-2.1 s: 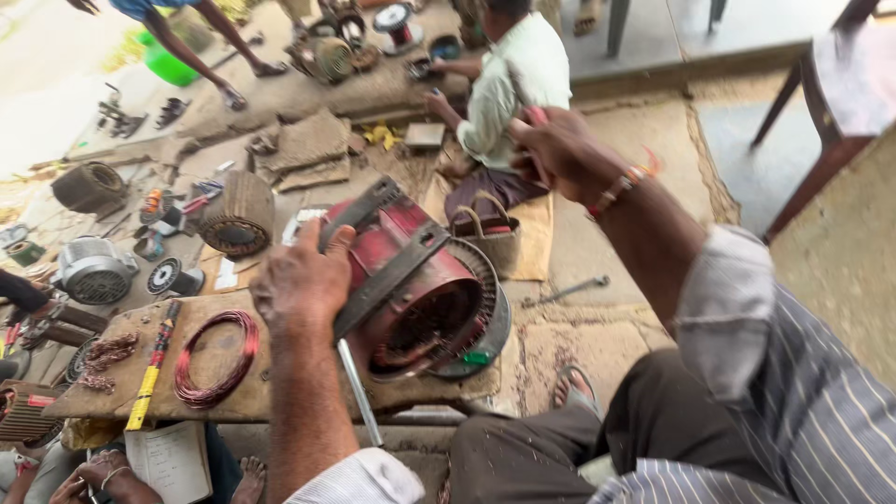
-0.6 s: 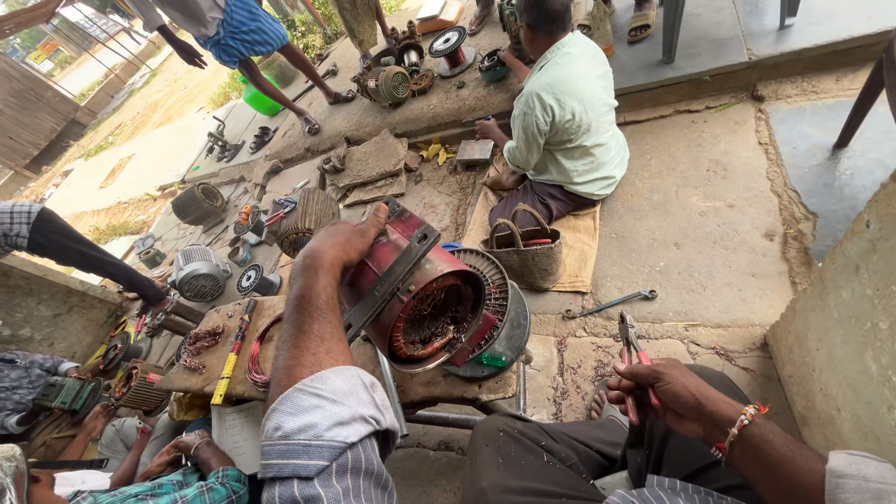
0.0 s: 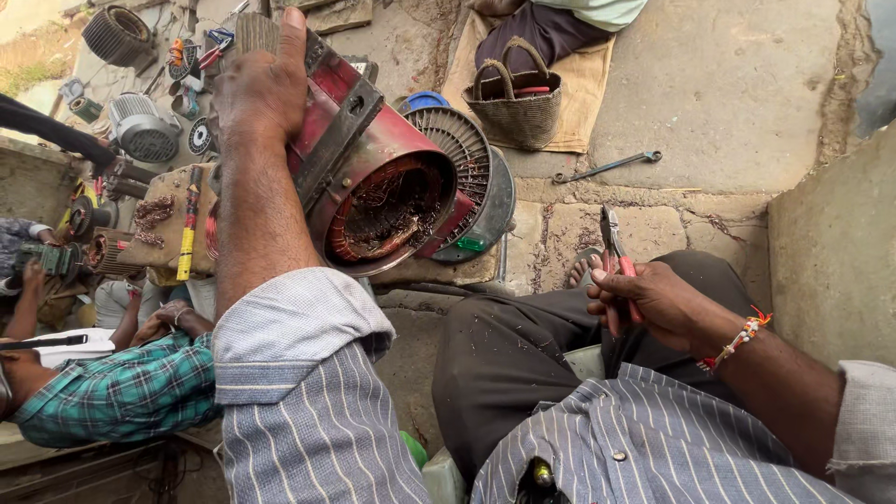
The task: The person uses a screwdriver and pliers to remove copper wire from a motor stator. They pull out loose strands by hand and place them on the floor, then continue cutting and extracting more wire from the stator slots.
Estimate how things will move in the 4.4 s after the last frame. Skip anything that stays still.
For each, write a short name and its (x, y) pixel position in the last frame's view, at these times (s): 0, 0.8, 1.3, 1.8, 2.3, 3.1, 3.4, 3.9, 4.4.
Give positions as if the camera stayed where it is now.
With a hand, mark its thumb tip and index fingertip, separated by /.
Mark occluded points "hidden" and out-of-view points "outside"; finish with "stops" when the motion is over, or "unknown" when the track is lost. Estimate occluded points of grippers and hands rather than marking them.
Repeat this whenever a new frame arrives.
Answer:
red-handled pliers: (613, 260) (620, 253) (617, 249) (618, 248) (614, 249) (617, 242) stops
left hand: (295, 13)/(286, 72) (296, 16)/(256, 59) (292, 11)/(266, 56) (292, 9)/(264, 54) (295, 10)/(262, 58) outside/(265, 47) (289, 2)/(249, 50) (292, 8)/(259, 60) (294, 9)/(255, 54)
right hand: (600, 272)/(597, 294) (602, 266)/(599, 292) (594, 260)/(607, 288) (594, 257)/(608, 288) (591, 254)/(598, 291) (583, 255)/(596, 284) (588, 259)/(598, 291) (590, 256)/(596, 280) (599, 251)/(597, 278)

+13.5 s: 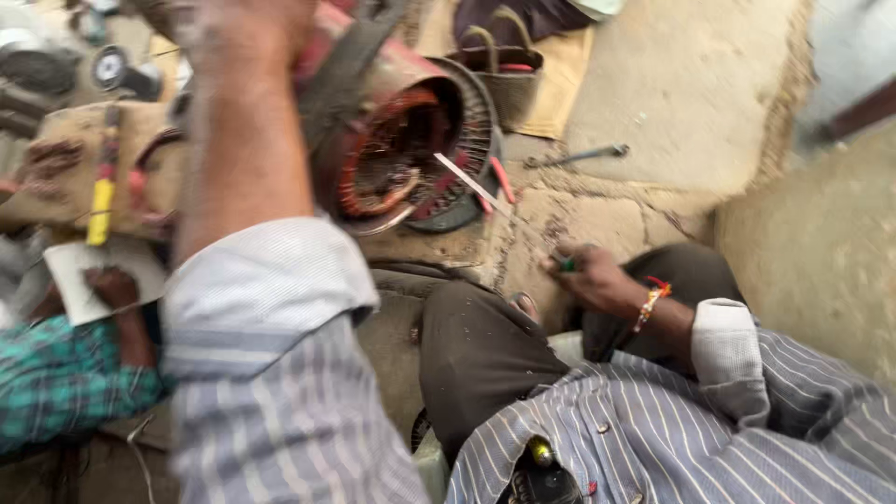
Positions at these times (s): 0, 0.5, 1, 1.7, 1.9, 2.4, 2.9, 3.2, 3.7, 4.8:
long green-handled screwdriver: (507, 213) (480, 222) (493, 201) (521, 208) (550, 135) (522, 193) (561, 187) (575, 178) (568, 201) (541, 166)
right hand: (530, 263)/(545, 268) (482, 260)/(496, 287) (511, 233)/(522, 239) (518, 229)/(541, 206) (543, 195)/(558, 209) (569, 243)/(568, 229) (603, 243)/(614, 236) (609, 235)/(619, 231) (622, 257)/(637, 261) (584, 188)/(606, 200)

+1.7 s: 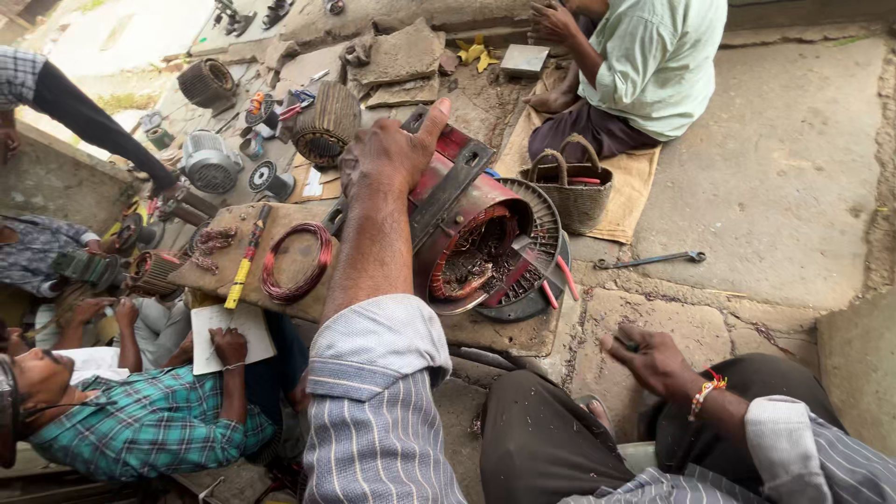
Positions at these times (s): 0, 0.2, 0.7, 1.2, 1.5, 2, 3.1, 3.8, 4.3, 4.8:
long green-handled screwdriver: (585, 311) (613, 248) (587, 297) (626, 294) (640, 287) (631, 308) (605, 274) (615, 280) (628, 266) (617, 248)
left hand: (447, 108)/(398, 132) (447, 109)/(402, 138) (458, 113)/(415, 137) (462, 109)/(413, 125) (464, 100)/(402, 121) (460, 95)/(414, 121) (470, 103)/(424, 119) (456, 101)/(412, 120) unknown
right hand: (582, 330)/(606, 311) (607, 300)/(623, 314) (633, 347)/(634, 334) (671, 351)/(684, 345) (677, 344)/(689, 341) (690, 366)/(707, 372) (646, 297)/(670, 310) (670, 318)/(699, 327) (694, 289)/(728, 304) (668, 258)/(702, 264)

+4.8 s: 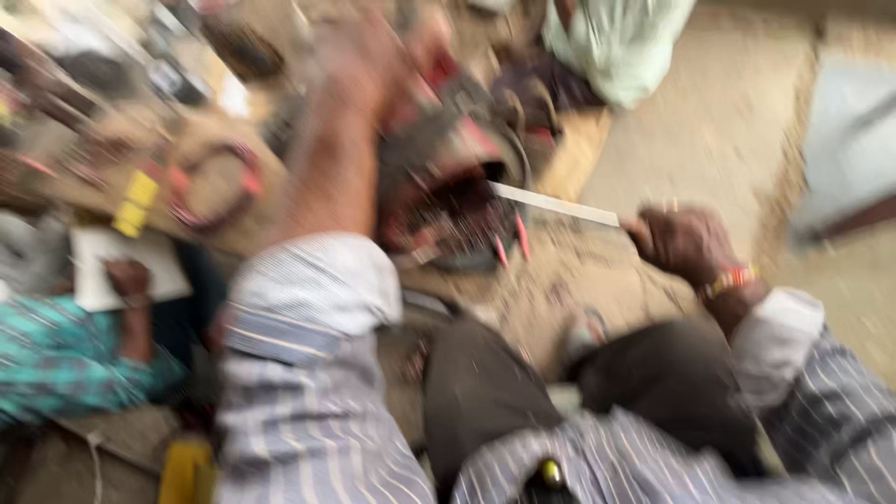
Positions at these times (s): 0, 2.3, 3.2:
long green-handled screwdriver: (571, 210) (505, 281) (481, 263)
right hand: (618, 224)/(646, 233) (530, 316)/(518, 288) (487, 230)/(513, 215)

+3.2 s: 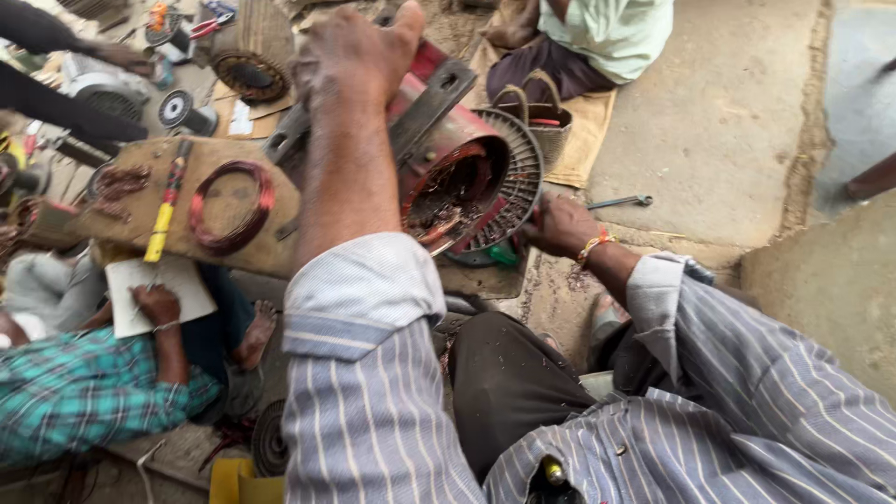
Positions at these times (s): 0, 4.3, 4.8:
red-handled pliers: hidden (485, 223) (472, 236)
right hand: (503, 221)/(527, 203) (486, 263)/(471, 264) (483, 285)/(471, 263)

